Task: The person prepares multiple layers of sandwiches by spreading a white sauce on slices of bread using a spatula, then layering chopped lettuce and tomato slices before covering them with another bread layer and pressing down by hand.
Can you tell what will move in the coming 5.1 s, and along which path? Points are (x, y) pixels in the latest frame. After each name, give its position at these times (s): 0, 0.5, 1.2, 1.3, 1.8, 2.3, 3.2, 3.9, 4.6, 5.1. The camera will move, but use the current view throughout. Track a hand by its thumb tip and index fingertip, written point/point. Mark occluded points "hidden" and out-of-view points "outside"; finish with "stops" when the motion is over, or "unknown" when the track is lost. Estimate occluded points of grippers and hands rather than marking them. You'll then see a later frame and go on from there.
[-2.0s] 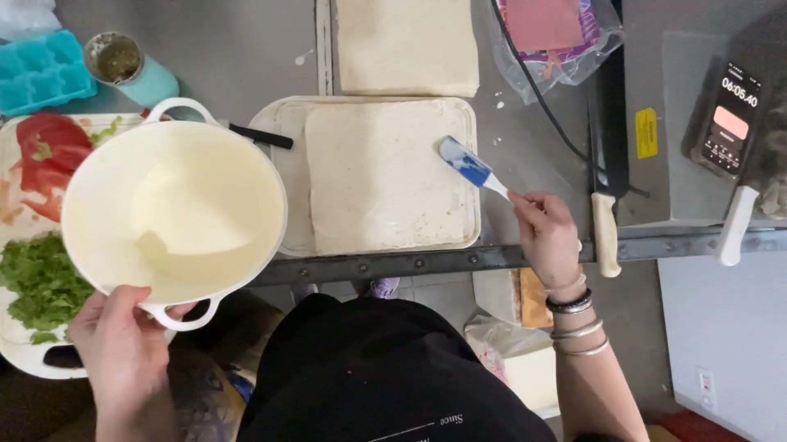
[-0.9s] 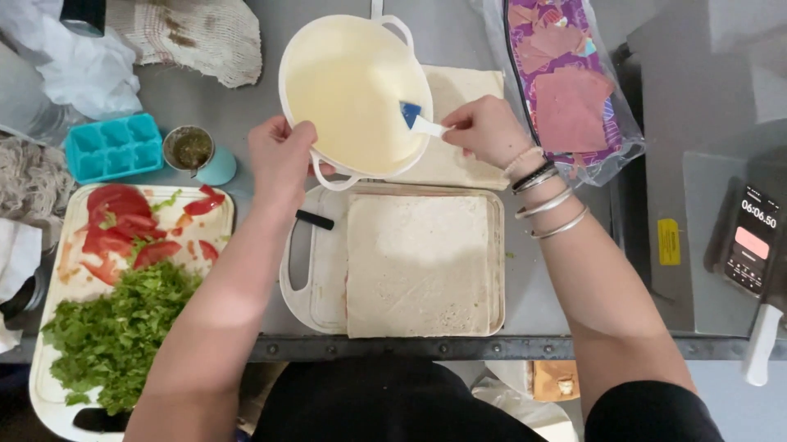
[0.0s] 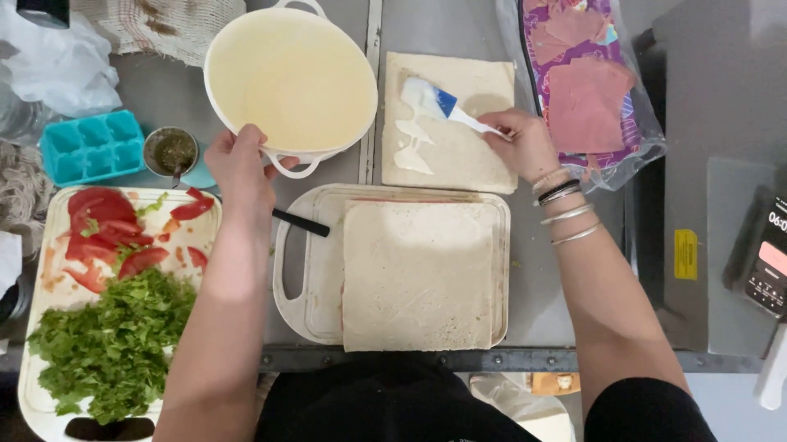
white plastic bowl with two handles: (290, 83) (288, 76) (268, 68) (267, 68) (275, 81) (274, 81) (270, 74) (365, 78) (360, 89) (299, 89)
blue spatula with white handle: (454, 112) (447, 126) (454, 158) (454, 150) (470, 139) (439, 148) (439, 106) (448, 66) (501, 103) (508, 101)
left hand: (268, 135)/(263, 132) (265, 126)/(259, 121) (238, 121)/(230, 107) (239, 124)/(231, 111) (243, 132)/(233, 120) (242, 132)/(237, 127) (233, 135)/(228, 133) (325, 123)/(318, 128) (317, 130)/(309, 121) (251, 141)/(246, 133)
right hand: (483, 135)/(477, 119) (488, 135)/(472, 128) (484, 182)/(477, 164) (479, 177)/(475, 160) (493, 167)/(490, 149) (472, 158)/(462, 142) (469, 119)/(461, 110) (490, 90)/(479, 80) (512, 146)/(516, 127) (520, 147)/(518, 119)

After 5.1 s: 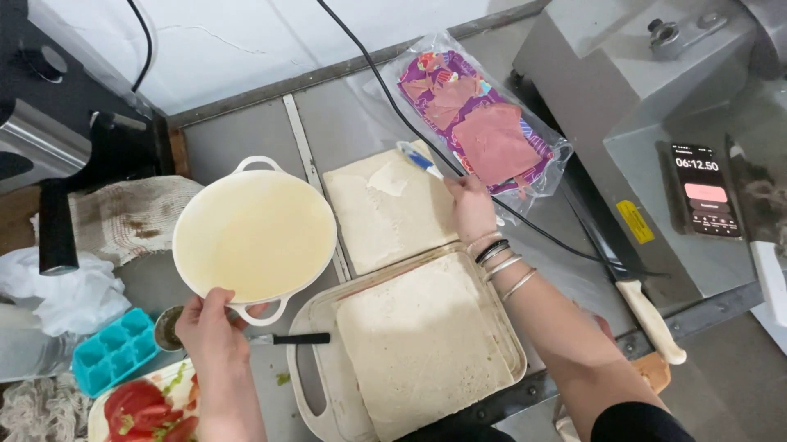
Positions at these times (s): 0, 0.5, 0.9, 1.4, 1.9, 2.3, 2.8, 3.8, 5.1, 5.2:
white plastic bowl with two handles: (255, 238) (258, 242) (256, 245) (257, 242) (252, 246) (249, 247) (281, 235) (295, 223) (275, 232) (277, 232)
blue spatula with white handle: (430, 168) (385, 191) (433, 166) (422, 177) (395, 195) (390, 178) (360, 194) (453, 194) (425, 237) (433, 218)
left hand: (229, 294)/(224, 290) (231, 298)/(229, 293) (235, 295)/(225, 291) (237, 291)/(227, 288) (234, 293)/(226, 296) (230, 295)/(222, 301) (261, 284)/(255, 289) (275, 271)/(265, 272) (255, 281)/(245, 276) (257, 280)/(246, 278)
right hand: (458, 197)/(445, 178) (413, 219)/(404, 205) (457, 192)/(445, 184) (453, 193)/(437, 184) (423, 210)/(409, 204) (411, 192)/(405, 181) (394, 203)/(388, 201) (486, 213)/(473, 204) (459, 254)/(445, 242) (462, 231)/(452, 220)

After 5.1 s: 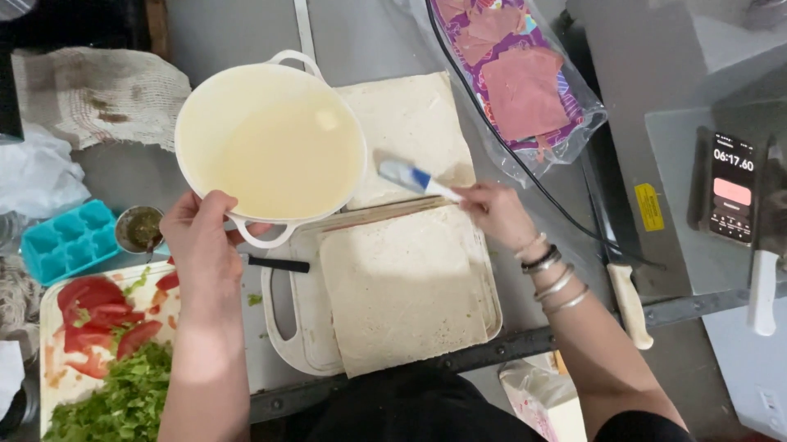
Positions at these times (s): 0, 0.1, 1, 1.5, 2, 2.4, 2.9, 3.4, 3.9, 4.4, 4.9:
white plastic bowl with two handles: (271, 145) (272, 146) (287, 148) (290, 147) (270, 149) (263, 146) (268, 147) (292, 150) (256, 107) (218, 93) (216, 149)
blue spatula with white handle: (430, 184) (442, 165) (465, 193) (438, 191) (438, 180) (444, 154) (479, 100) (514, 185) (493, 192) (545, 239) (513, 238)
left hand: (241, 196)/(230, 190) (243, 196)/(230, 192) (251, 196)/(239, 192) (256, 196)/(244, 190) (238, 201)/(224, 196) (232, 198)/(218, 195) (237, 199)/(227, 195) (253, 199)/(239, 193) (224, 150)/(212, 139) (202, 124)/(200, 120) (228, 199)/(235, 203)
right hand: (462, 208)/(450, 193) (470, 184)/(462, 171) (492, 210)/(482, 202) (467, 205)/(456, 197) (471, 195)/(454, 183) (470, 167)/(462, 157) (492, 117)/(492, 106) (538, 199)/(537, 189) (513, 207)/(514, 198) (560, 271)/(556, 254) (535, 257)/(524, 239)

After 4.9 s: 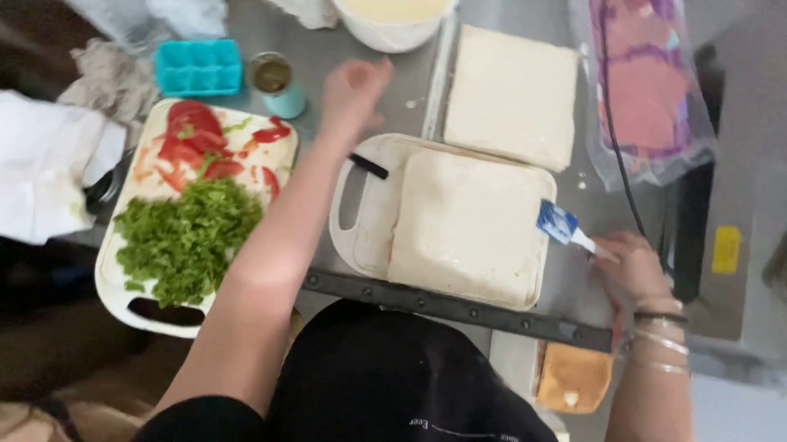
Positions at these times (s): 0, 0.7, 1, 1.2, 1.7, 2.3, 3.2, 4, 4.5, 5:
blue spatula with white handle: (578, 236) (598, 255) stops
handful of chopped lettuce: hidden (210, 233) (227, 220) (230, 215) (186, 205) (487, 216) (469, 202) (479, 212) (474, 204) (471, 204)
left hand: (388, 61)/(382, 74) (179, 263)/(163, 243) (212, 241)/(200, 207) (197, 229)/(204, 208) (163, 211)/(161, 194) (479, 211)/(477, 203) (443, 173)/(458, 161) (474, 188)/(482, 186) (429, 175)/(434, 171) (467, 177)/(467, 173)
right hand: (595, 259)/(590, 240) (256, 240)/(232, 227) (250, 242)/(235, 205) (244, 226)/(235, 208) (204, 212)/(184, 191) (501, 215)/(500, 201) (513, 175)/(505, 166) (481, 219)/(501, 164) (494, 169)/(493, 156) (481, 165)/(476, 152)

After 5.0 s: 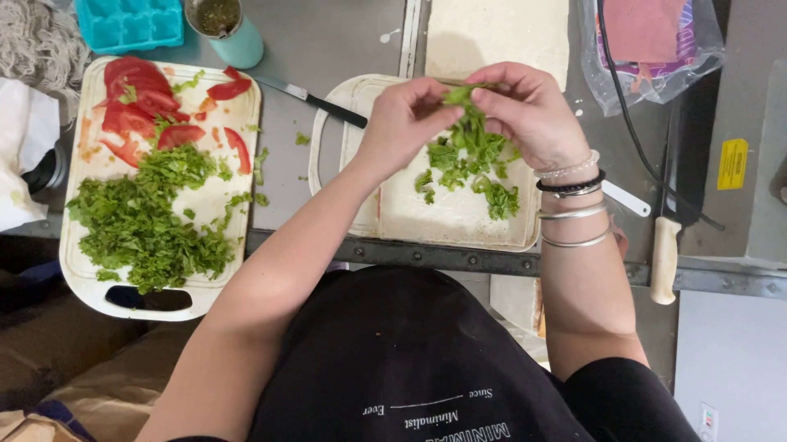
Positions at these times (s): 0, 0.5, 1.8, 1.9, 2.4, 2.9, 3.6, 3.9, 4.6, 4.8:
handful of chopped lettuce: (467, 145) (462, 146) (446, 141) (447, 142) (479, 151) (481, 143) (461, 139) stops
handful of chopped lettuce: hidden hidden hidden hidden hidden hidden hidden (164, 173) (188, 171) (162, 174)
left hand: (459, 115)/(459, 111) (425, 96)/(429, 94) (406, 108)/(410, 93) (404, 103)/(408, 107) (449, 148)/(458, 140) (472, 141)/(461, 145) (432, 196)/(442, 174) (244, 258)/(219, 229) (195, 182)/(190, 164) (165, 205)/(158, 186)
right hand: (474, 99)/(467, 84) (482, 118)/(477, 94) (452, 144)/(453, 122) (448, 156)/(453, 137) (530, 129)/(524, 121) (510, 138)/(508, 134) (529, 148)/(528, 131) (311, 210)/(303, 176) (234, 191)/(225, 161) (216, 191)/(208, 155)

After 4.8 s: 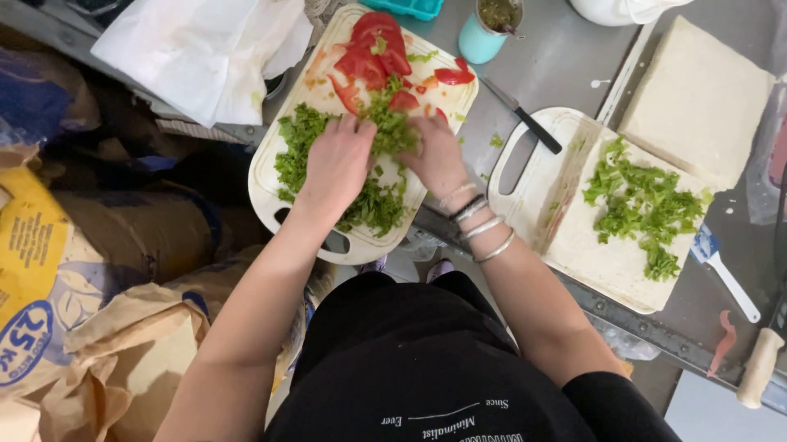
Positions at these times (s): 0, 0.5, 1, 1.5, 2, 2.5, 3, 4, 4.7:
handful of chopped lettuce: (642, 205) (642, 205) (642, 205) (642, 205) (642, 205) (642, 205) (642, 205) (642, 205) (612, 168)
handful of chopped lettuce: (389, 129) (382, 136) (651, 209) (635, 241) (620, 240) (656, 263) (634, 256) (628, 241) (628, 241)
left hand: (361, 155)/(366, 136) (367, 153)/(370, 135) (604, 210)/(612, 203) (590, 229)/(592, 221) (576, 210)/(589, 197) (624, 263)/(622, 265) (610, 241)/(620, 234) (554, 277)/(552, 277) (589, 183)/(588, 173)
right hand: (397, 158)/(406, 124) (373, 149)/(376, 118) (617, 213)/(638, 186) (647, 266)/(655, 249) (651, 264)/(655, 252) (671, 284)/(681, 266) (650, 264)/(656, 252) (686, 276)/(699, 262) (627, 186)/(624, 180)

